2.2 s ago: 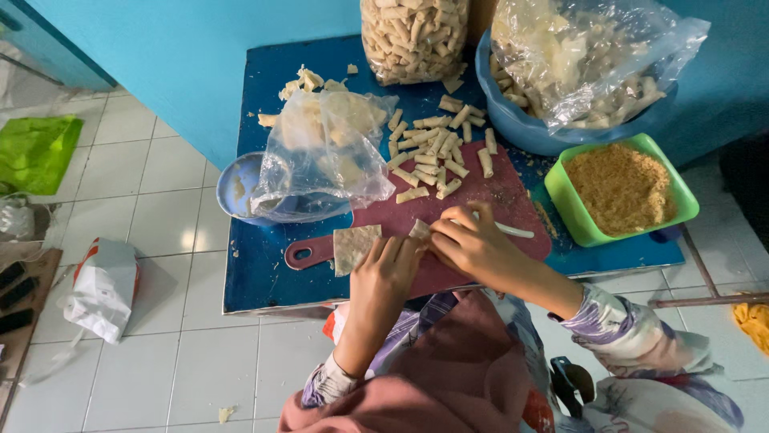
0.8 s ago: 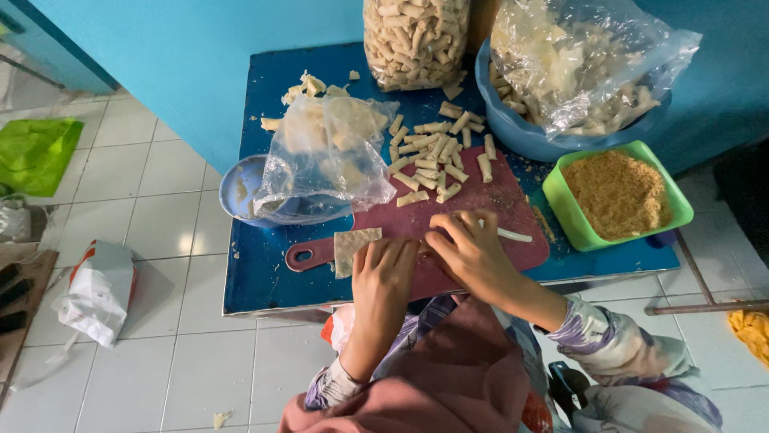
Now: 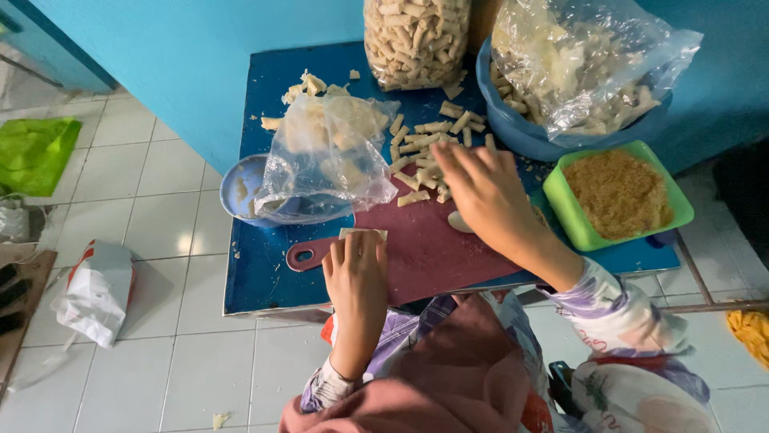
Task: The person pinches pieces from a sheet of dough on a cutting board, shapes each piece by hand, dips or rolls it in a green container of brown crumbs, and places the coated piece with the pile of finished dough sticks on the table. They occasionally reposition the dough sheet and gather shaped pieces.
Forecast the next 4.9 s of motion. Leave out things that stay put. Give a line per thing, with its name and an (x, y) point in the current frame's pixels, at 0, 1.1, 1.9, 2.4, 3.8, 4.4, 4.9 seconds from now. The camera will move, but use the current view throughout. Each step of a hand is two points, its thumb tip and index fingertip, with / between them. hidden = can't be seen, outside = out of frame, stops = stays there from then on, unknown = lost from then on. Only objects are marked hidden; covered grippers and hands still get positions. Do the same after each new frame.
square dough wrapper: (363, 238) (407, 246) (430, 246) (435, 250) (413, 251) (414, 250) (424, 257)
white plastic spoon: (461, 221) (423, 224) (475, 225) stops
left hand: (380, 243)/(372, 236) (429, 288)/(439, 256) (447, 293)/(459, 260) (400, 259)/(386, 259) (417, 272)/(397, 265) (416, 272)/(398, 265) (407, 268)/(406, 264)
right hand: (456, 183)/(443, 152) (447, 242)/(428, 220) (522, 238)/(527, 233) (585, 205)/(588, 199) (422, 272)/(419, 259) (423, 266)/(424, 253) (444, 256)/(448, 247)

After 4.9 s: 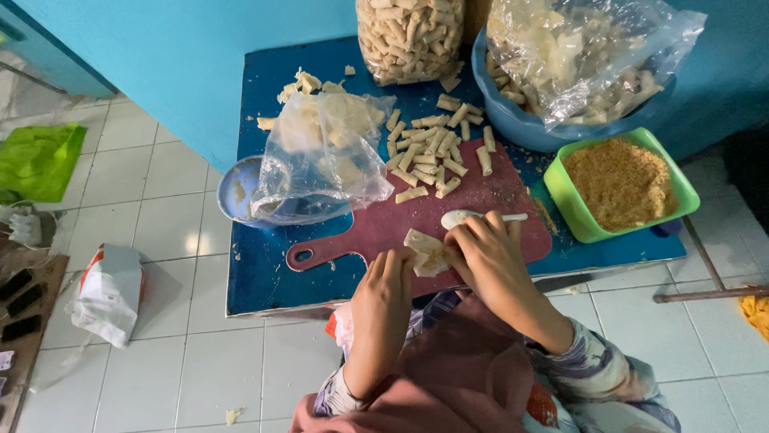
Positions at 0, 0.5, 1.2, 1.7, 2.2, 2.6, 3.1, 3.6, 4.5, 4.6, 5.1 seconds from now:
square dough wrapper: (425, 253) (424, 252) (419, 250) (413, 243) (416, 241) (416, 240) (412, 234) hidden hidden hidden hidden
small clear plastic bag of dough wrappers: (322, 156) (322, 156) (322, 156) (322, 156) (322, 156) (322, 156) (322, 156) (322, 156) (322, 156) (325, 153) (329, 136)
left hand: (408, 264)/(407, 261) (417, 268)/(416, 260) (422, 274)/(405, 265) (411, 261)/(403, 259) (413, 256)/(412, 253) (418, 260)/(411, 255) (408, 248)/(407, 242) (397, 261)/(405, 235) (347, 227)/(346, 197) (354, 217)/(350, 194) (357, 120)/(343, 89)
right hand: (445, 251)/(448, 242) (447, 252)/(448, 242) (442, 276)/(427, 257) (431, 259)/(427, 249) (439, 263)/(425, 246) (433, 265)/(424, 249) (430, 251)/(422, 233) (437, 267)/(420, 235) (406, 197)/(402, 149) (381, 200)/(372, 147) (378, 135)/(365, 98)

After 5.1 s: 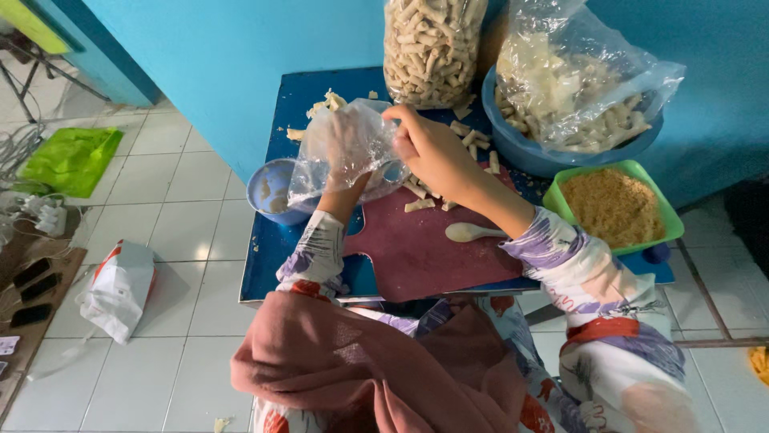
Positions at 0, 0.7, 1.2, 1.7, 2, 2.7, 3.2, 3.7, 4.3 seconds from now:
small clear plastic bag of dough wrappers: (348, 150) (347, 154) (357, 152) (353, 154) (353, 151) (350, 143) (350, 134) (352, 108) (352, 108)
pile of rolled dough sticks: (466, 142) (440, 167) (441, 158) (435, 162) (430, 161) (421, 148) (423, 146) (427, 132) outside
left hand: (375, 140)/(364, 111) (445, 203)/(400, 151) (437, 175)/(422, 149) (420, 204)/(404, 180) (419, 196)/(407, 171) (410, 181)/(408, 154) (409, 175)/(412, 146) (434, 157)/(432, 127) outside
right hand: (392, 151)/(384, 116) (483, 173)/(474, 156) (454, 194)/(462, 138) (459, 199)/(458, 123) (452, 190)/(442, 126) (430, 180)/(426, 138) (430, 178)/(421, 133) (431, 162)/(424, 129) outside

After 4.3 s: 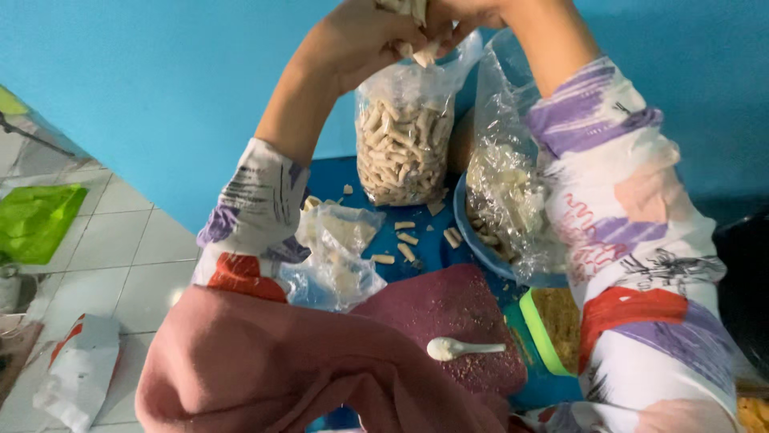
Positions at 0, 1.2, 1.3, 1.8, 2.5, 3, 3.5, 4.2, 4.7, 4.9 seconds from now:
pile of rolled dough sticks: (415, 22) (415, 53) (415, 53) hidden hidden hidden hidden hidden hidden hidden
small handful of rolled dough sticks: (407, 243) (407, 243) (407, 243) (408, 236) (419, 241) (403, 59) (396, 59) hidden hidden hidden
left hand: (421, 42)/(425, 21) (364, 67)/(369, 55) (355, 77)/(363, 53) (389, 256)/(392, 240) (422, 245)/(414, 228) (405, 84)/(401, 66) (382, 64)/(360, 43) (352, 38)/(347, 61) (353, 55)/(324, 45) (357, 96)/(329, 68)

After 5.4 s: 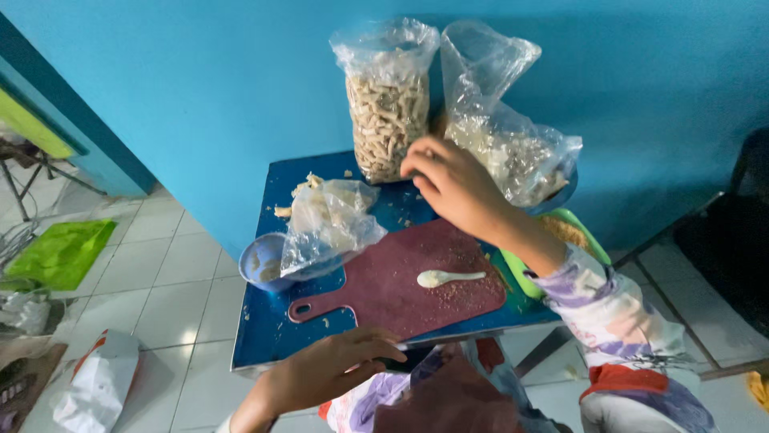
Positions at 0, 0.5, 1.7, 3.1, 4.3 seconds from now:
small clear plastic bag of dough wrappers: (329, 225) (329, 225) (329, 225) (336, 213) (338, 208)
left hand: (382, 365)/(400, 350) (452, 344)/(454, 322) (336, 317)/(335, 295) (343, 192)/(342, 190) (358, 181)/(356, 179)
right hand: (416, 183)/(420, 178) (354, 266)/(349, 262) outside (398, 303)/(387, 294) (401, 307)/(386, 292)

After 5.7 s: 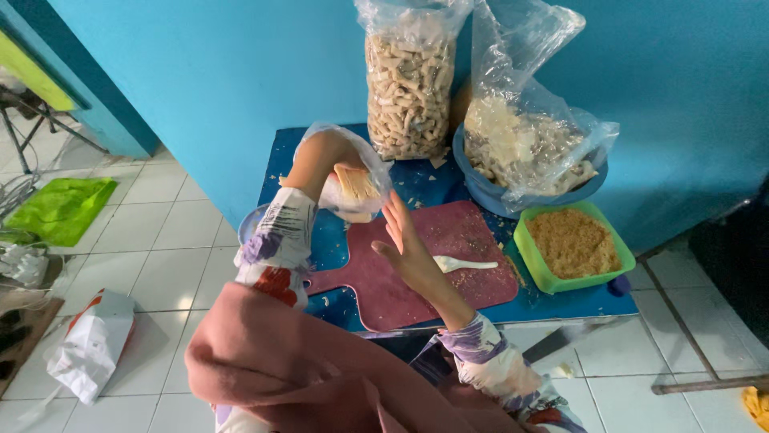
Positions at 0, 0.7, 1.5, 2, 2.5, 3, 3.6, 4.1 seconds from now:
white plastic spoon: (461, 263) (461, 263) (461, 263) (461, 263) (452, 264) (464, 258) (486, 259) (486, 259)
small clear plastic bag of dough wrappers: (347, 168) (327, 181) (335, 174) (338, 180) stops
stack of dough wrappers: (356, 184) (344, 280) (367, 179) (348, 294) (352, 277) (349, 279) (350, 278) (333, 280)
left hand: (368, 162)/(359, 161) (343, 249)/(372, 234) (361, 165)/(334, 153) (331, 250)/(321, 253) (350, 278)/(344, 250) (356, 293)/(348, 261) (353, 281)/(335, 267) (297, 266)/(298, 264)

